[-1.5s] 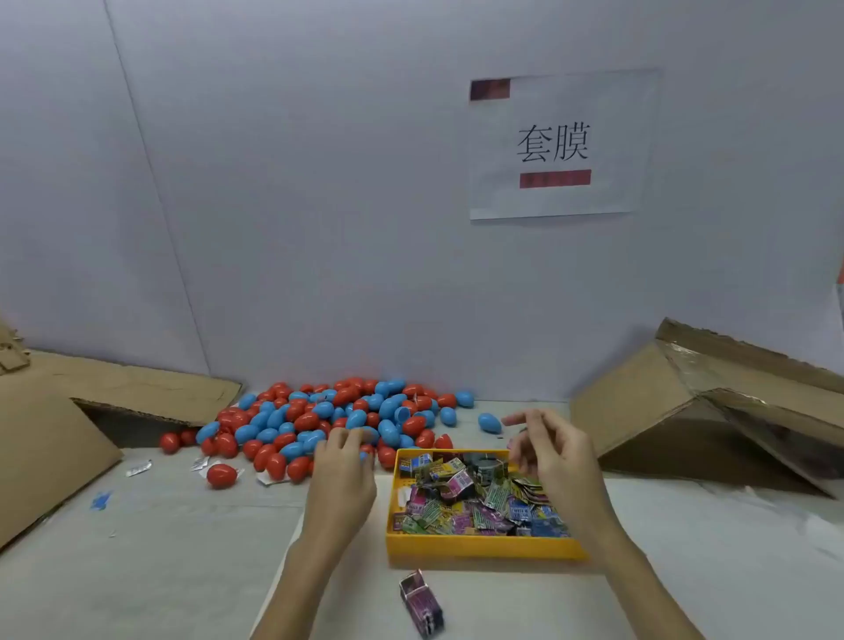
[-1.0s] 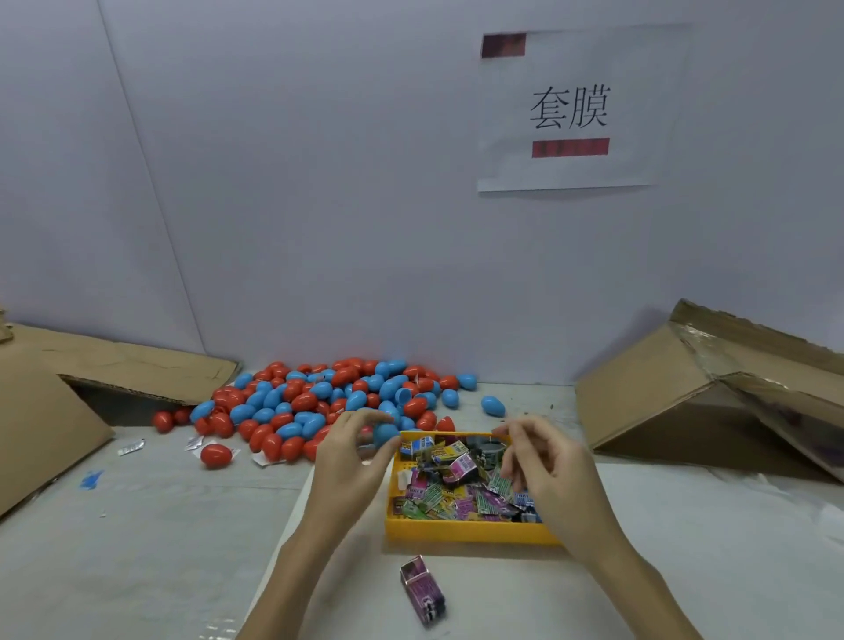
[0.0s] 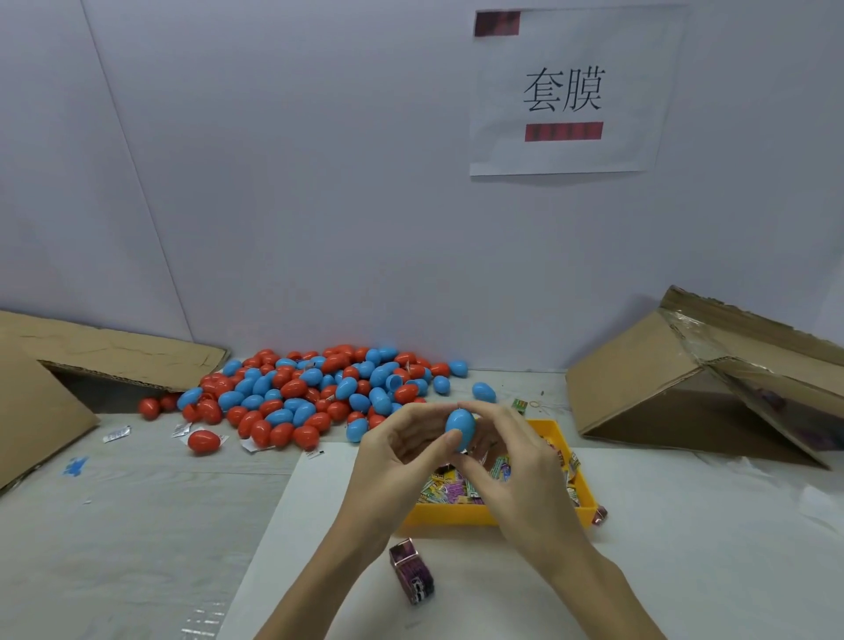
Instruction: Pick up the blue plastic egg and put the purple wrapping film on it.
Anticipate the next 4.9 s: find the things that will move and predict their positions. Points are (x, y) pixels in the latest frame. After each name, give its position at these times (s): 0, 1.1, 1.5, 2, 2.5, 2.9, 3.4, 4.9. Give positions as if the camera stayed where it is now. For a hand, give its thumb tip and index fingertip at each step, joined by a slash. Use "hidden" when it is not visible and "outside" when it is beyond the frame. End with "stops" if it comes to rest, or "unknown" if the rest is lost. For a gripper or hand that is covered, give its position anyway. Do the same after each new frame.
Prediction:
blue plastic egg: (460, 428) (454, 428) (430, 423) (430, 431) (422, 447) (416, 452) (411, 454) (451, 443)
purple wrapping film: hidden hidden hidden (503, 473) (491, 451) (460, 450) (450, 441) (479, 447)
left hand: (459, 432)/(458, 402) (453, 431)/(458, 411) (426, 421)/(435, 412) (435, 434)/(430, 415) (440, 445)/(455, 438) (453, 444)/(449, 440) (447, 434)/(449, 445) (451, 442)/(451, 420)
right hand: (448, 456)/(457, 404) (479, 424)/(456, 421) (469, 474)/(474, 468) (488, 466)/(487, 465) (486, 445)/(486, 449) (467, 449)/(467, 447) (460, 438)/(456, 418) (486, 424)/(476, 434)

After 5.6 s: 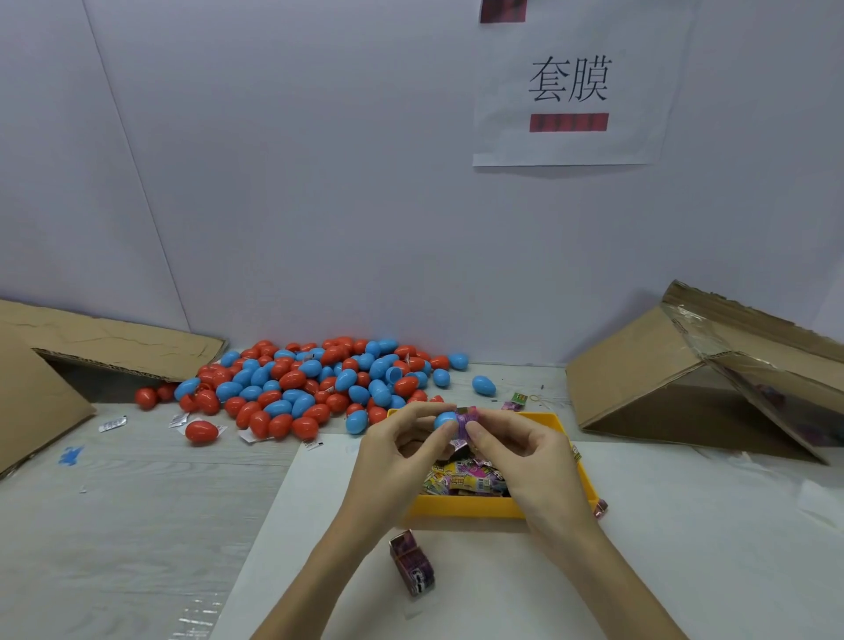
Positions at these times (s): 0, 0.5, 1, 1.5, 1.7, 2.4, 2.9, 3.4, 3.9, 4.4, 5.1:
blue plastic egg: (450, 424) (447, 422) (454, 420) (457, 428) (457, 428) (463, 437) (468, 441) (462, 442) (467, 432) (468, 426) (455, 437)
purple wrapping film: (467, 422) (464, 419) (469, 424) (470, 444) (468, 445) (467, 443) (473, 437) (472, 442) (473, 430) (458, 425) (461, 438)
left hand: (455, 425)/(453, 406) (452, 426)/(449, 397) (466, 438)/(456, 391) (463, 441)/(464, 393) (457, 438)/(462, 392) (453, 430)/(470, 408) (468, 437)/(476, 409) (455, 457)/(467, 416) (459, 453)/(459, 411) (463, 429)/(447, 390) (461, 447)/(461, 413)
right hand: (472, 426)/(470, 406) (475, 422)/(469, 401) (472, 421)/(456, 417) (467, 424)/(442, 427) (464, 424)/(441, 426) (464, 425)/(445, 430) (475, 413)/(444, 425) (439, 445)/(448, 424) (440, 436)/(448, 417) (470, 429)/(465, 401) (470, 432)/(462, 426)

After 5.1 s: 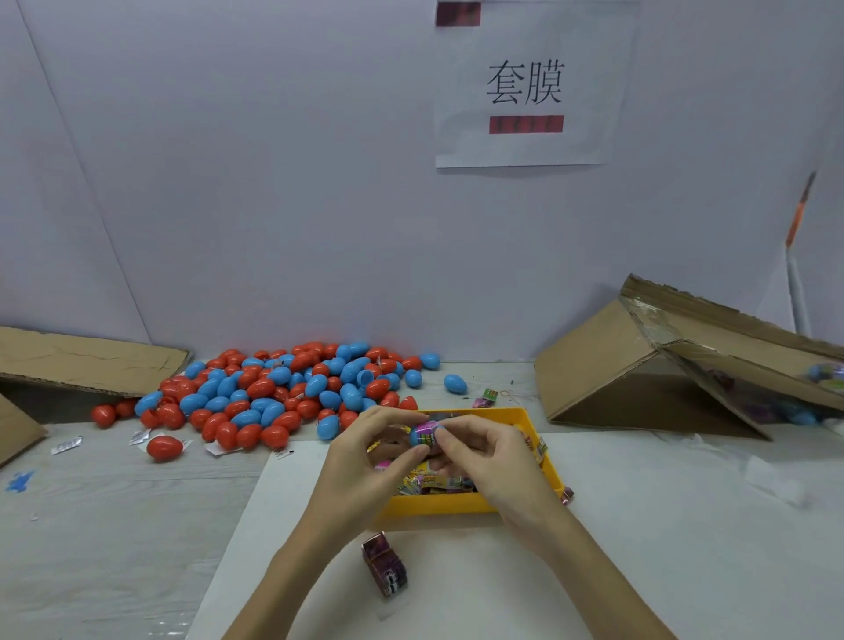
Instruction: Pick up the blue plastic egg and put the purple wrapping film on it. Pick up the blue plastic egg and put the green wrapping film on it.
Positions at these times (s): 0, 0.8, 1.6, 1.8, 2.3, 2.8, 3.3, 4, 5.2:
blue plastic egg: (328, 428) (335, 431) (368, 410) (411, 421) (416, 420) (412, 428) (418, 422) (393, 415) (400, 418)
green wrapping film: hidden hidden hidden hidden hidden hidden hidden (435, 468) (440, 434)
left hand: (429, 446)/(428, 413) (351, 425)/(347, 413) (372, 420)/(362, 399) (412, 429)/(410, 404) (412, 425)/(415, 405) (398, 413)/(413, 421) (417, 432)/(411, 392) (394, 419)/(395, 402) (395, 433)/(422, 440)
right hand: (438, 431)/(430, 426) (478, 404)/(466, 404) (441, 426)/(431, 401) (416, 435)/(415, 387) (414, 438)/(419, 399) (409, 432)/(412, 422) (444, 408)/(431, 403) (434, 469)/(437, 460) (442, 431)/(444, 423)

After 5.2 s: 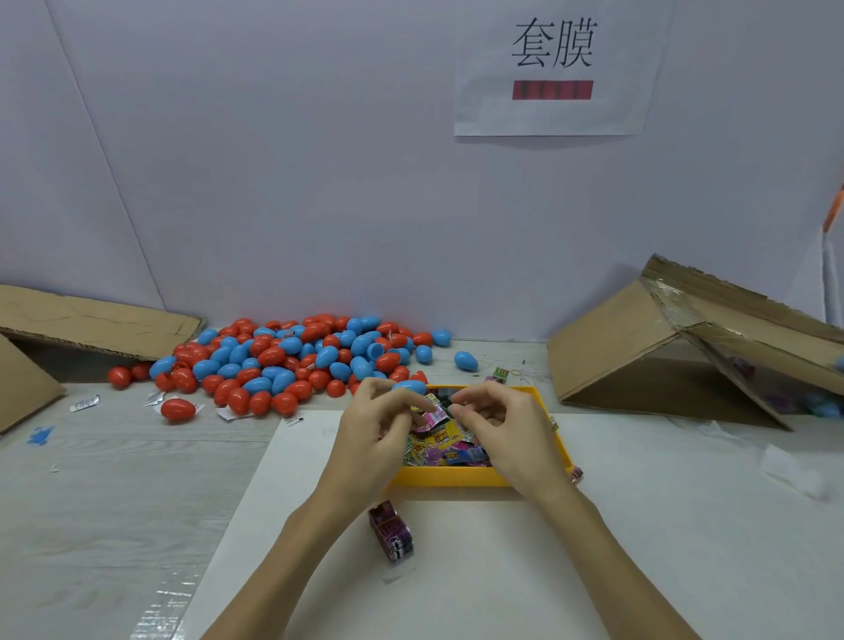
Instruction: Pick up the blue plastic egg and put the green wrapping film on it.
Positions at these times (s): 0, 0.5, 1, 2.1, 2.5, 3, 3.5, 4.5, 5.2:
blue plastic egg: (410, 389) (405, 394) (419, 389) (430, 404) (430, 403) (432, 403) (431, 396) (430, 395) (434, 402)
green wrapping film: (450, 408) (432, 404) (448, 402) (446, 403) (444, 402) (445, 400) (446, 401) (442, 414) (439, 414)
left hand: (404, 405)/(431, 412) (428, 406)/(428, 414) (432, 404)/(443, 394) (437, 413)/(435, 391) (437, 419)/(427, 393) (432, 417)/(428, 387) (428, 407)/(432, 376) (434, 403)/(435, 359) (431, 401)/(442, 370)
right hand: (452, 405)/(454, 397) (442, 392)/(433, 406) (458, 390)/(454, 386) (458, 389)/(448, 396) (451, 395)/(448, 384) (452, 394)/(451, 384) (450, 392)/(449, 380) (438, 395)/(422, 400) (437, 401)/(422, 409)

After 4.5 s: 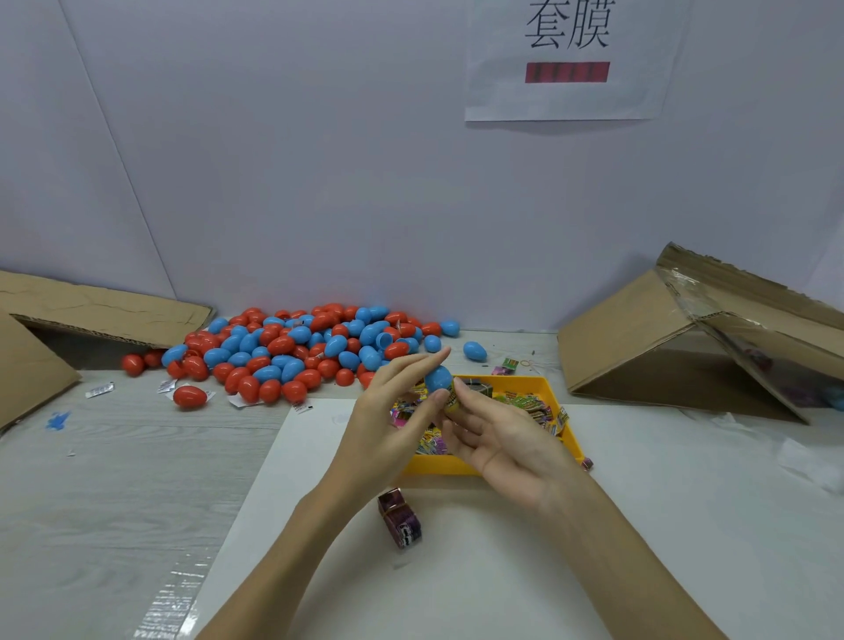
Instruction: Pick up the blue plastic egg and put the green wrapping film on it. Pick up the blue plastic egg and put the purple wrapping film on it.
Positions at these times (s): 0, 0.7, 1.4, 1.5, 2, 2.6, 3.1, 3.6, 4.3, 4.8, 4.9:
blue plastic egg: (439, 383) (443, 390) (446, 388) (448, 388) (447, 397) (589, 298) (701, 269) hidden hidden hidden hidden
green wrapping film: (451, 402) (448, 402) (451, 401) (452, 401) (447, 394) (590, 294) (701, 269) hidden hidden hidden hidden
blue plastic egg: hidden hidden hidden hidden hidden hidden hidden (370, 353) (435, 397) (440, 388) (440, 391)
left hand: (443, 392)/(445, 347) (440, 389)/(452, 359) (443, 388)/(450, 365) (443, 388)/(451, 364) (435, 381)/(447, 364) (367, 353)/(397, 356) (362, 367)/(381, 376) (386, 354)/(388, 348) (433, 391)/(436, 380) (447, 409)/(450, 374) (446, 403)/(446, 375)
right hand: (448, 384)/(431, 389) (446, 389)/(431, 398) (448, 383)/(420, 393) (447, 381)/(421, 391) (447, 375)/(420, 382) (596, 304)/(556, 298) (514, 367)/(490, 372) (500, 375)/(481, 388) (455, 391)/(441, 366) (454, 385)/(445, 385) (461, 382)/(447, 389)

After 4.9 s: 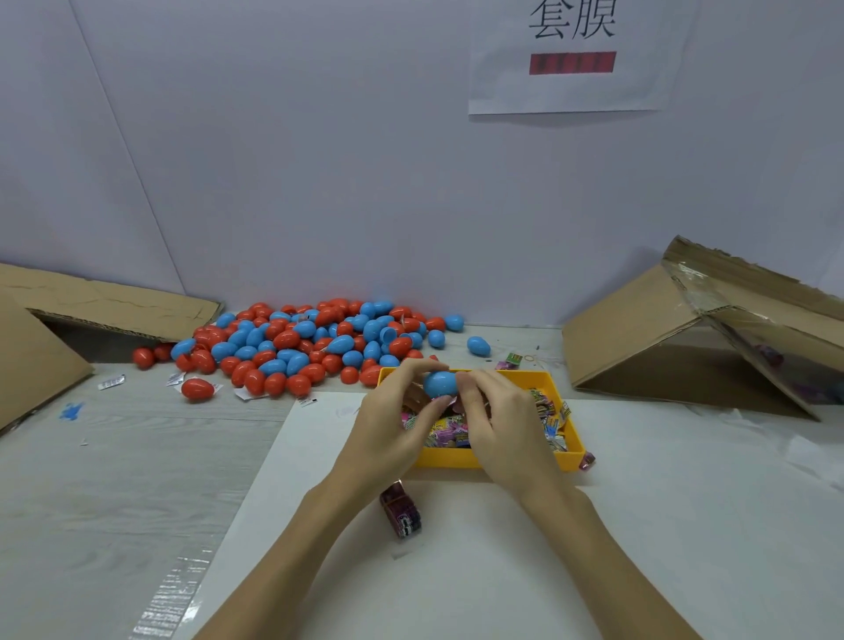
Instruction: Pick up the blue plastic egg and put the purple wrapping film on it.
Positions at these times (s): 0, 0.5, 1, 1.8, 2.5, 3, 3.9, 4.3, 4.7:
blue plastic egg: (440, 384) (434, 375) (406, 374) (418, 387) (411, 395) (411, 400) (433, 390) stops
purple wrapping film: hidden hidden (470, 414) (470, 388) (448, 377) (465, 386) (455, 393) (449, 382) (449, 379)
left hand: (447, 396)/(446, 368) (428, 369)/(439, 367) (391, 360)/(407, 364) (431, 384)/(441, 379) (440, 385)/(436, 386) (437, 406)/(436, 396) (441, 389)/(434, 368) stops
right hand: (461, 375)/(448, 383) (432, 395)/(442, 356) (473, 404)/(477, 388) (473, 375)/(467, 394) (443, 387)/(442, 385) (473, 385)/(471, 374) (465, 378)/(455, 391) (458, 377)/(451, 368) (459, 375)/(456, 363)

